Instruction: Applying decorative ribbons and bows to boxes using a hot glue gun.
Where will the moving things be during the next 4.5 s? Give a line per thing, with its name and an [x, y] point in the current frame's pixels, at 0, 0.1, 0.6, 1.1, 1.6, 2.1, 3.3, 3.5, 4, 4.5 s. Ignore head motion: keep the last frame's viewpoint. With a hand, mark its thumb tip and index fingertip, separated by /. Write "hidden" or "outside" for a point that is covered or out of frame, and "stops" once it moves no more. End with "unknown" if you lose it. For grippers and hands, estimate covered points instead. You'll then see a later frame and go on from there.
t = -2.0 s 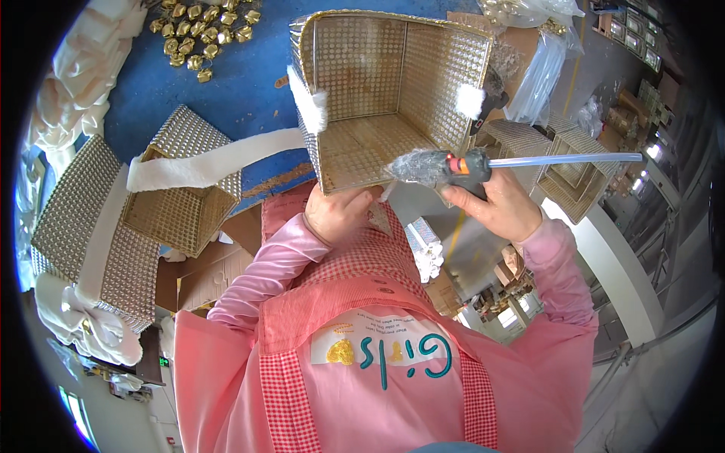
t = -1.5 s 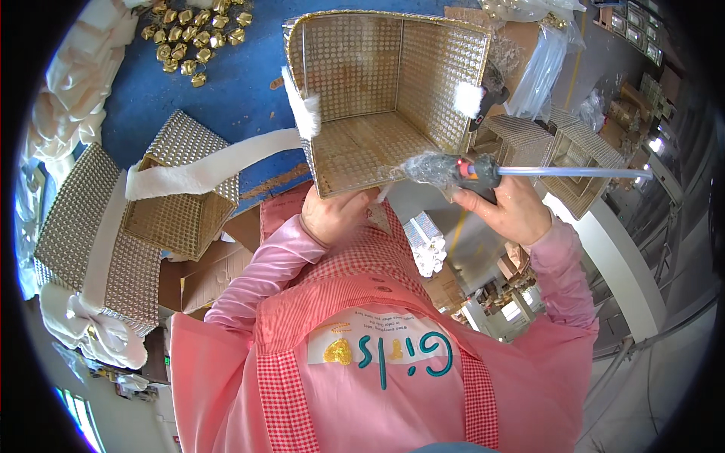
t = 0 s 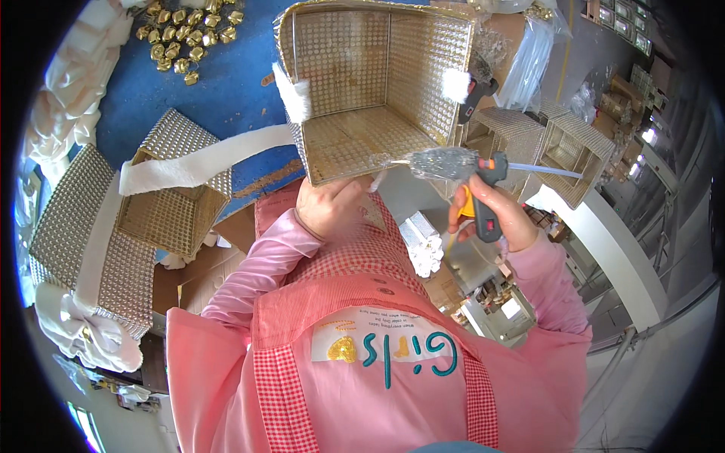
gray hot glue gun: [467, 170] [464, 170] [507, 190] [565, 205] [505, 182] [405, 128] [505, 169] [507, 185] [478, 166] [470, 172]
long white ribbon strip: [221, 156] [217, 158] [296, 237] [504, 279] [449, 222] [386, 166] [385, 167] [386, 166] [397, 181] [378, 162]
left hand: [364, 196]/[373, 181] [366, 199]/[373, 184] [435, 281]/[446, 277] [552, 297]/[559, 294] [455, 214]/[457, 202] [385, 160]/[371, 162] [377, 148]/[382, 140] [355, 141]/[367, 123] [391, 159]/[392, 151] [336, 147]/[365, 118]
right hand: [484, 174]/[471, 203] [480, 176]/[466, 203] [505, 208]/[491, 196] [550, 207]/[546, 194] [477, 214]/[484, 190] [411, 146]/[428, 136] [482, 183]/[492, 180] [488, 196]/[496, 195] [461, 182]/[465, 176] [457, 186]/[459, 181]

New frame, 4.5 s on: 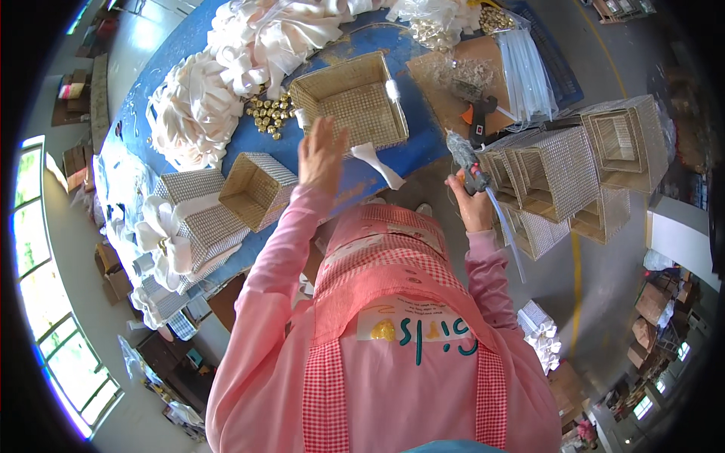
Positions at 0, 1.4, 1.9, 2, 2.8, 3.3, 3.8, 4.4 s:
gray hot glue gun: [467, 163] [497, 154] [477, 134] [473, 122] [340, 5] [349, 18] [363, 40] [370, 56]
long white ribbon strip: [378, 165] [378, 165] [340, 184] [299, 181] [275, 18] [273, 13] stops
left hand: [346, 157]/[351, 131] [385, 169]/[381, 163] [351, 203]/[344, 201] [308, 182]/[299, 179] outside outside stops
right hand: [458, 178]/[463, 176] [488, 169]/[493, 166] [479, 152]/[479, 146] [471, 142]/[470, 135] [352, 24]/[366, 2] [355, 31]/[368, 14] [370, 51]/[384, 38] [379, 64]/[384, 53]

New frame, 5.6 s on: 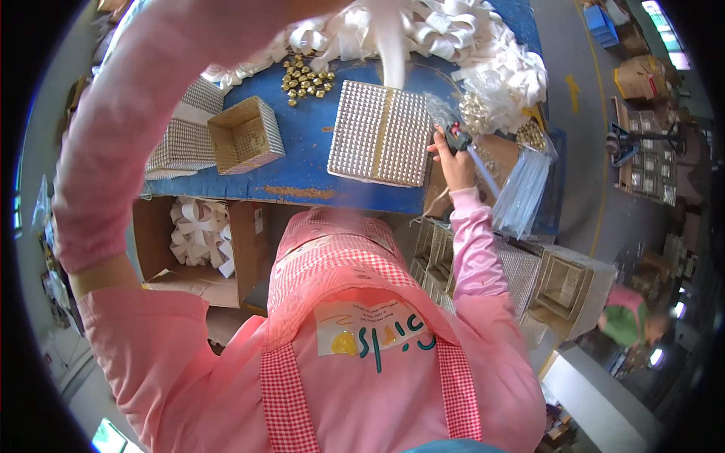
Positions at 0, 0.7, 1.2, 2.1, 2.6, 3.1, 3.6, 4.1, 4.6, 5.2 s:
large gold studded box: [381, 134] [381, 134] [381, 134] [381, 134] [381, 134] [381, 134] [380, 129] [382, 141] [377, 149] [377, 149]
gray hot glue gun: [449, 126] [436, 157] [437, 158] [436, 160] [433, 162] [434, 163] [442, 165] [454, 111] [477, 167] [489, 213]
long white ribbon strip: [391, 45] [381, 172] [377, 153] [383, 136] [377, 147] [382, 141] [379, 136] [388, 150] [386, 156] [379, 158]
left hand: outside [371, 254]/[370, 253] [371, 228]/[372, 224] [369, 196]/[369, 196] [400, 112]/[398, 82] [375, 182]/[384, 158] [341, 158]/[332, 139] [359, 102]/[348, 94] [366, 173]/[373, 155] [399, 230]/[397, 226]
right hand: [441, 135]/[439, 132] [421, 169]/[432, 169] [422, 170]/[434, 167] [424, 171]/[435, 171] [422, 174]/[433, 175] [423, 172]/[432, 172] [431, 173]/[437, 173] [442, 118]/[448, 118] [465, 173]/[465, 172] [479, 219]/[479, 218]

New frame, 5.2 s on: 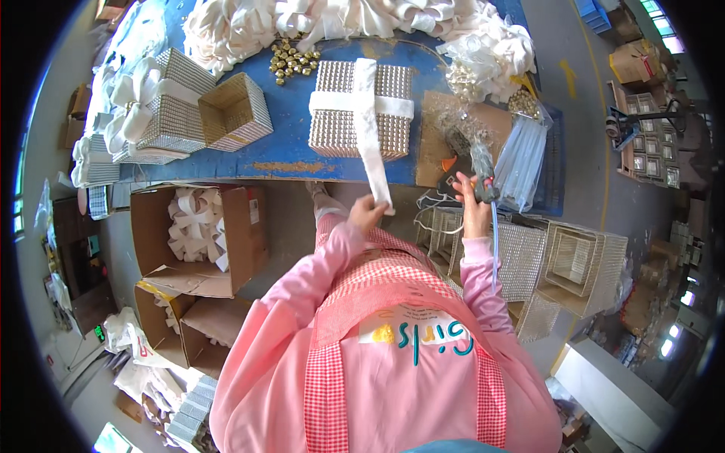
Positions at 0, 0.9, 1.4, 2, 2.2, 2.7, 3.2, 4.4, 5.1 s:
gray hot glue gun: [483, 172] [483, 148] [491, 154] [445, 133] [428, 103] [406, 71] [400, 79] [429, 106] [363, 98]
long white ribbon strip: [367, 130] [388, 110] [390, 83] [360, 24] [370, 10] outside outside [370, 114] [379, 138]
left hand: [391, 203]/[389, 200] [356, 164]/[410, 145] [413, 76]/[409, 73] outside outside outside outside [370, 174]/[365, 173] [375, 167]/[371, 167]
right hand: [472, 179]/[473, 180] [472, 156]/[471, 153] [482, 182]/[474, 174] [441, 153]/[444, 147] [432, 129]/[443, 118] [409, 88]/[426, 79] [402, 91]/[416, 86] [417, 123]/[429, 116] [388, 115]/[384, 95]

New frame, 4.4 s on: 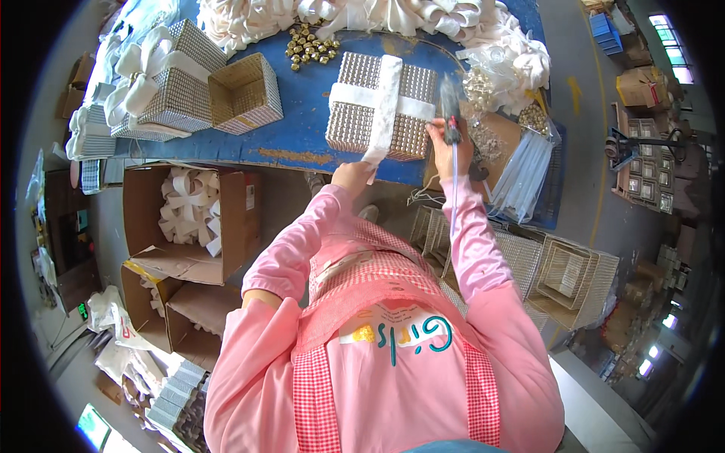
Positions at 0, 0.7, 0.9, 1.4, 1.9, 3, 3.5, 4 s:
large gold studded box: [382, 106] [382, 106] [382, 106] [382, 106] [370, 86] [389, 88] stops
gray hot glue gun: [450, 111] [385, 94] [382, 134] [410, 163] [433, 44] [470, 130] [433, 128] [436, 129]
long white ribbon strip: [385, 111] [392, 136] [397, 93] [389, 109] [370, 81] [394, 69] [401, 69] [401, 70]
left hand: [379, 171]/[374, 170] [385, 164]/[380, 164] [382, 166]/[377, 166] [370, 180]/[371, 176] [354, 129]/[358, 120] [380, 96]/[381, 93] [391, 90]/[395, 90] [390, 91]/[394, 91]
right hand: [435, 126]/[448, 121] [408, 115]/[406, 94] [407, 151]/[408, 134] [424, 156]/[419, 147] [430, 61]/[438, 47] [467, 150]/[462, 144] [431, 150]/[441, 143] [434, 151]/[444, 142]

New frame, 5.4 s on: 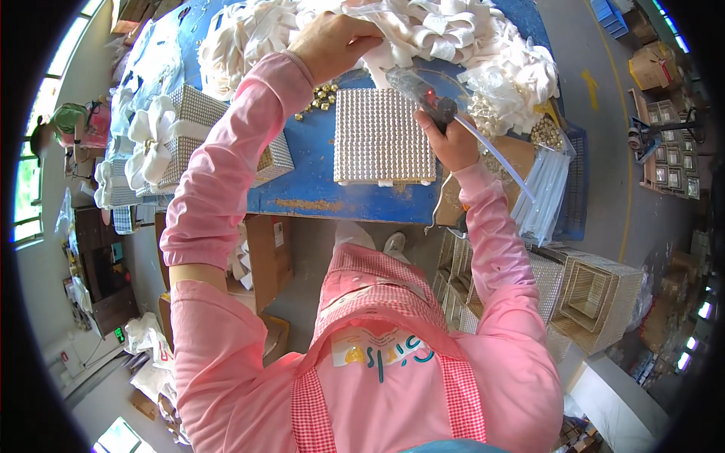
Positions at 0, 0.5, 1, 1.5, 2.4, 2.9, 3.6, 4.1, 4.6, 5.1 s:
large gold studded box: [385, 136] [385, 136] [385, 136] [385, 136] [385, 136] [385, 136] [385, 136] [388, 134] [385, 137] [369, 136]
gray hot glue gun: [424, 96] [425, 102] [450, 150] [443, 147] [440, 148] [445, 149] [444, 150] [457, 101] [460, 160] [514, 216]
long white ribbon strip: [379, 54] [381, 64] [387, 132] [386, 134] [386, 131] [391, 134] [388, 133] [391, 133] [386, 138] [366, 135]
left hand: [380, 40]/[385, 36] [384, 45]/[388, 40] [389, 181]/[395, 179] [390, 190]/[398, 183] [390, 162]/[396, 172] [390, 153]/[394, 153] [390, 186]/[398, 156] [346, 97]/[348, 102] [345, 146]/[341, 149] [316, 162]/[313, 160]
right hand: [422, 117]/[432, 110] [426, 116]/[433, 114] [441, 162]/[451, 161] [434, 161]/[447, 159] [433, 159]/[445, 158] [436, 161]/[448, 159] [437, 160]/[447, 158] [450, 103]/[452, 109] [452, 164]/[448, 165] [514, 221]/[508, 218]

